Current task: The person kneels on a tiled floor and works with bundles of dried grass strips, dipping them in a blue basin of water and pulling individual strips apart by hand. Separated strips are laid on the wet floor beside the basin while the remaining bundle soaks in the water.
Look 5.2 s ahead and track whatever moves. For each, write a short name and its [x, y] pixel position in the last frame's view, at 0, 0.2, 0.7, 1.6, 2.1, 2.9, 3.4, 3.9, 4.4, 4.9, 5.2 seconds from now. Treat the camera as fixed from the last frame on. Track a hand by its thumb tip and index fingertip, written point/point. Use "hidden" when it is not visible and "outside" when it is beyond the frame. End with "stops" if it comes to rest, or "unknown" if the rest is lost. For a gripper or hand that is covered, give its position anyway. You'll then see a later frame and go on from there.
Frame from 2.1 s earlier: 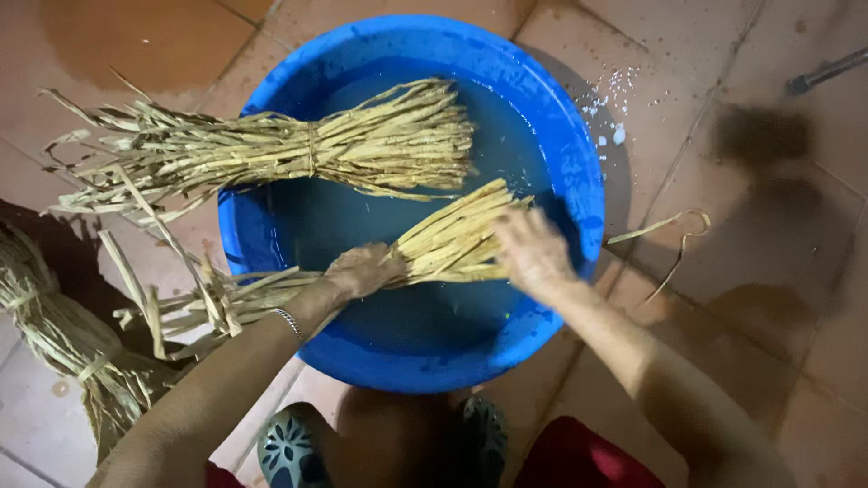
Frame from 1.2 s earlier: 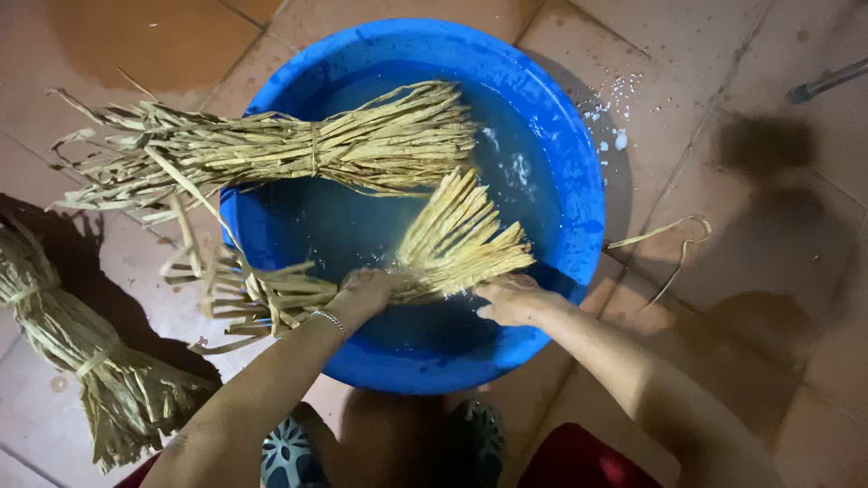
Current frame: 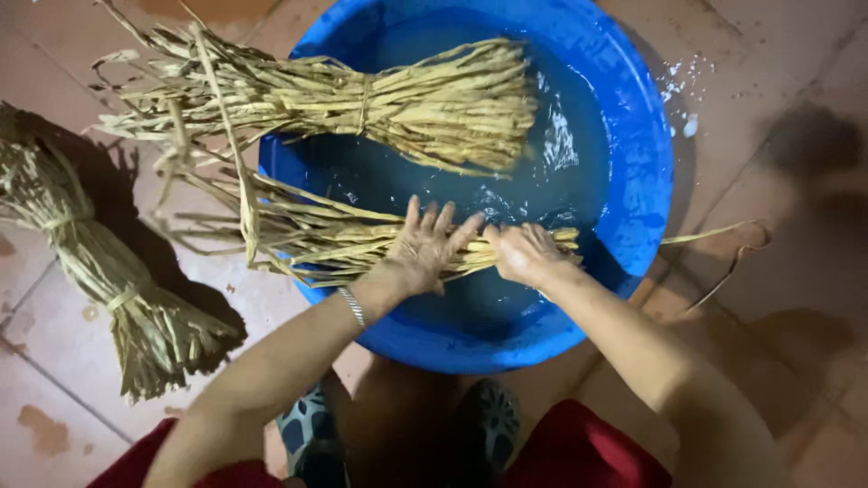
untied bundle of dried grass strips: [407, 247] [403, 240] [409, 258] [422, 254] [414, 235] [419, 257] [413, 273] [421, 288] [432, 268] stops
small bunch of dried grass strips: hidden hidden hidden hidden hidden hidden hidden hidden [477, 221] [498, 234] [498, 228]
left hand: [437, 292]/[475, 212] [434, 254]/[452, 218] [437, 287]/[457, 227] [376, 243]/[397, 213] [363, 215]/[371, 193] [421, 251]/[429, 230] [443, 306]/[432, 221] [467, 248]/[467, 244] [477, 224]/[475, 217] [554, 147]/[556, 172] [558, 124]/[555, 162]
right hand: [506, 256]/[489, 235] [504, 299]/[485, 212] [532, 265]/[524, 253] [567, 267]/[554, 246] [545, 254]/[537, 236] [526, 277]/[518, 217] [540, 235]/[539, 234] [563, 235]/[555, 222] [571, 198]/[566, 200] [573, 100]/[527, 115] [578, 36]/[524, 98]

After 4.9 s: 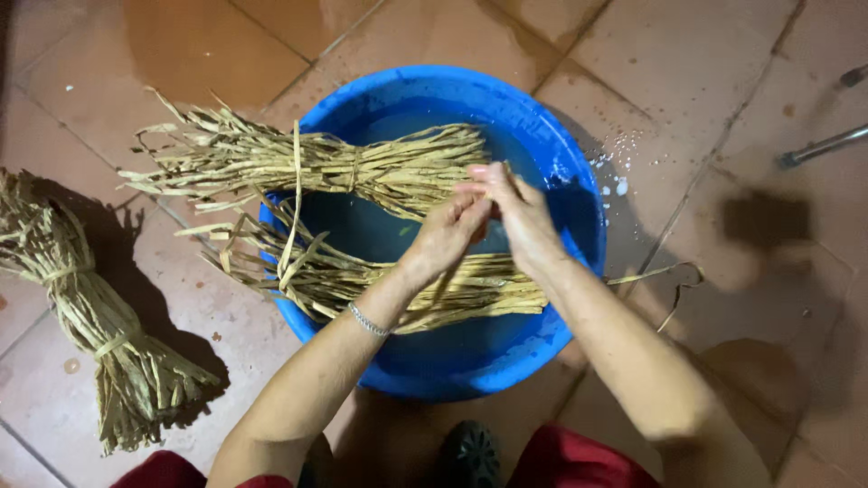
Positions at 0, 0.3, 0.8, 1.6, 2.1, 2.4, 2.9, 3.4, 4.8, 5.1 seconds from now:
small bunch of dried grass strips: [452, 264] [451, 258] [500, 279] [502, 315] [529, 291] [540, 288] [518, 263] [487, 276] [585, 265] [566, 280]
left hand: [488, 199]/[493, 218] [490, 183]/[491, 210] [503, 283]/[493, 289] [369, 355]/[365, 356] [452, 261]/[452, 255] [446, 234]/[445, 234] [482, 197]/[482, 204] [521, 207]/[510, 206] [432, 241]/[436, 230] [430, 234]/[431, 233]
right hand: [496, 166]/[468, 177] [494, 126]/[464, 165] [639, 129]/[627, 147] [761, 192]/[740, 201] [636, 162]/[627, 177] [555, 170]/[565, 171] [494, 168]/[487, 167] [555, 139]/[539, 153] [712, 160]/[690, 173] [610, 160]/[621, 165]

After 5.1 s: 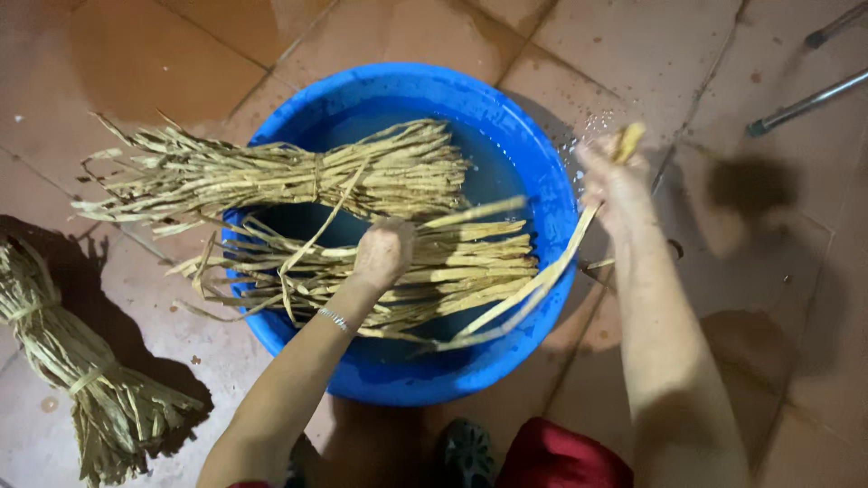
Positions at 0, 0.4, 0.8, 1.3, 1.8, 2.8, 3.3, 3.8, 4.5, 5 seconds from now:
small bunch of dried grass strips: [549, 275] [511, 261] [483, 269] [503, 246] [552, 282] [543, 281] [513, 273] [489, 262] [538, 254] [548, 273]
left hand: [407, 239]/[408, 237] [437, 238]/[436, 229] [482, 162]/[487, 167] [503, 268]/[499, 267] [420, 360]/[417, 356] [412, 216]/[412, 214] [470, 203]/[465, 194] [512, 164]/[511, 170] [531, 291]/[519, 288] [459, 351]/[455, 345]
right hand: [583, 146]/[595, 151] [517, 136]/[508, 145] [495, 140]/[473, 152] [638, 110]/[627, 117] [751, 162]/[729, 170] [538, 162]/[534, 184] [507, 154]/[516, 150] [527, 117]/[515, 129] [669, 143]/[668, 141] [707, 162]/[703, 162]

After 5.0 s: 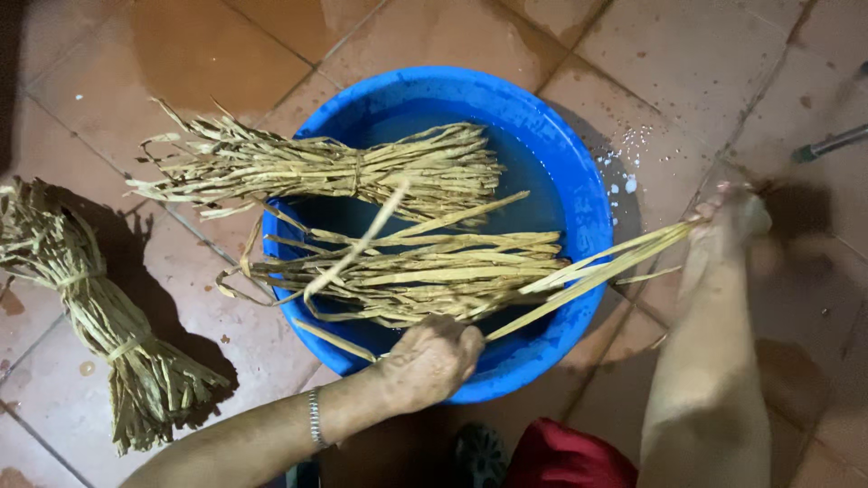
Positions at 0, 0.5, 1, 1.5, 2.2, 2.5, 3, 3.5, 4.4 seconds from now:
small bunch of dried grass strips: [563, 287] [543, 283] [531, 308] [530, 282] [521, 251] [546, 286] [564, 288] [592, 287] [516, 267]
left hand: [467, 357]/[463, 350] [396, 340]/[392, 331] [425, 256]/[419, 254] [467, 220]/[461, 206] [515, 270]/[507, 269] [470, 344]/[467, 335] [401, 351]/[400, 341] [501, 260]/[505, 250] [538, 196]/[542, 213]
right hand: [738, 188]/[733, 187] [674, 159]/[667, 161] [508, 198]/[526, 208] [506, 180]/[510, 178] [665, 123]/[651, 134] [726, 175]/[723, 179] [753, 189]/[744, 193] [652, 165]/[642, 178] [578, 135]/[561, 149]

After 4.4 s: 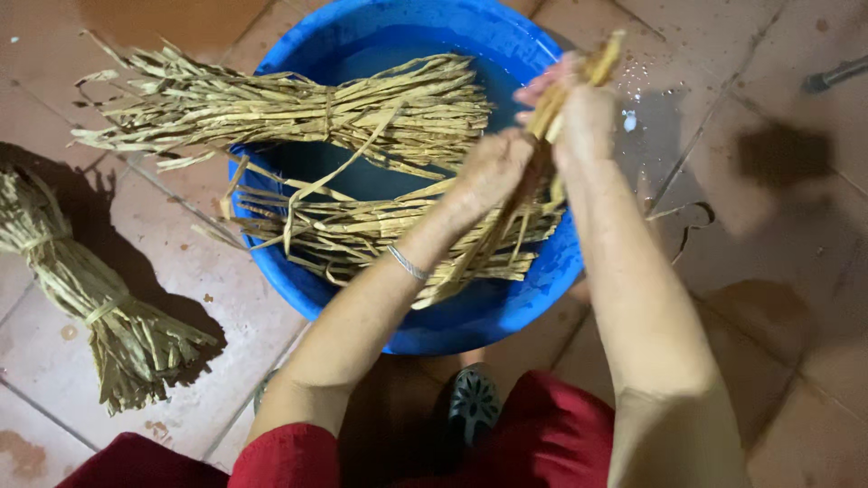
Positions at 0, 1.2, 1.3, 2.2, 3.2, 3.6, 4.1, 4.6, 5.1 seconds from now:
small bunch of dried grass strips: [502, 210] [570, 114] [548, 115] [408, 211] outside [733, 179] [662, 107] stops
thin curled grass strip: [697, 210] [697, 210] [697, 210] [697, 210] [697, 210] [697, 210] [779, 158] [591, 107] [460, 192]
left hand: [524, 131]/[529, 151] [534, 192]/[529, 137] [482, 192]/[473, 132] [381, 237]/[387, 228] [302, 122]/[281, 46] [402, 273]/[417, 242] [416, 285]/[428, 259] [475, 222]/[483, 188] [449, 226]/[451, 226]
right hand: [568, 59]/[550, 76] outside outside/[725, 1] [500, 156]/[532, 155] [774, 126]/[776, 123] [656, 206]/[662, 202] [611, 233]/[622, 253] [543, 180]/[546, 172] [472, 188]/[467, 188]

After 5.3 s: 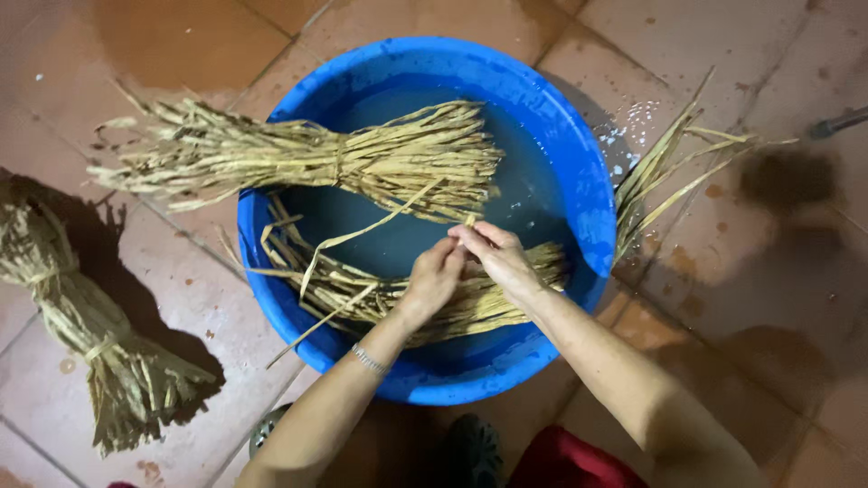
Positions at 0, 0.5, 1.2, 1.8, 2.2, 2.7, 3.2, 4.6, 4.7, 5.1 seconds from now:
thin curled grass strip: [441, 264] [491, 268] [495, 245] [436, 246] [492, 240] [563, 275] [551, 276] [550, 269] [556, 270] [587, 262]
left hand: [459, 249]/[463, 250] [505, 277]/[503, 274] [409, 228]/[401, 206] [451, 235]/[457, 240] [282, 200]/[254, 136] [475, 265]/[470, 264] [472, 230]/[473, 234] [500, 301]/[497, 295] [488, 314]/[485, 313] [403, 314]/[406, 308]
right hand: [465, 233]/[456, 237] [575, 154]/[567, 152] [488, 200]/[488, 194] [456, 215]/[449, 213] [667, 100]/[616, 107] [662, 145]/[623, 157] [528, 155]/[519, 155] [687, 134]/[688, 133] [714, 131]/[711, 132] [812, 154]/[786, 151]

